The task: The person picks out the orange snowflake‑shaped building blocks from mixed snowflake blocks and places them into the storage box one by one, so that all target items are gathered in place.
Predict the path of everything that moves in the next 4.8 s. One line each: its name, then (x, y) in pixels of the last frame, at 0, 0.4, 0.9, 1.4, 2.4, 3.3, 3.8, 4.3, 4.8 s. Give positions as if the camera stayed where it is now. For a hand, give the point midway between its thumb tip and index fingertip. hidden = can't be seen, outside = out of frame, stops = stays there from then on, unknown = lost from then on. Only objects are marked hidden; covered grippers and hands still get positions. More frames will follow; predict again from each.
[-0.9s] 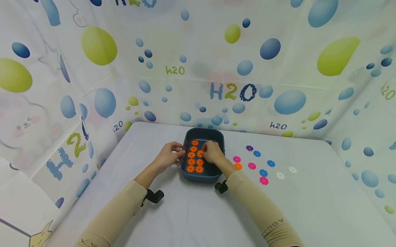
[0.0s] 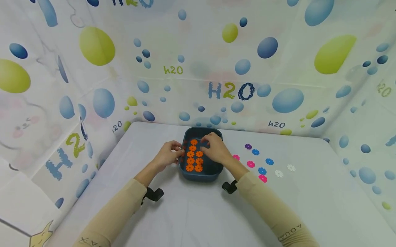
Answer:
orange snowflake block: (237, 165) (237, 165) (237, 165) (236, 164) (237, 164) (210, 148) (202, 146) stops
right hand: (196, 146) (215, 150) (235, 159) (233, 164) (235, 164) (208, 146) (199, 144) (197, 145) (196, 143)

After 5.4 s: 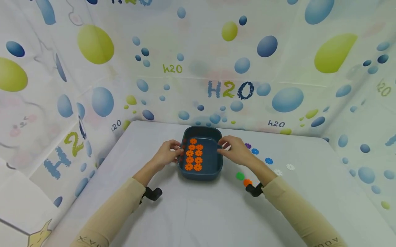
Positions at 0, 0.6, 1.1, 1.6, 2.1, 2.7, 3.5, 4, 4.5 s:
orange snowflake block: (247, 183) (247, 183) (248, 182) (242, 177) (206, 142) (199, 139) stops
right hand: (213, 147) (238, 172) (242, 183) (237, 176) (203, 142) (195, 138) (200, 137) (198, 138) (200, 133)

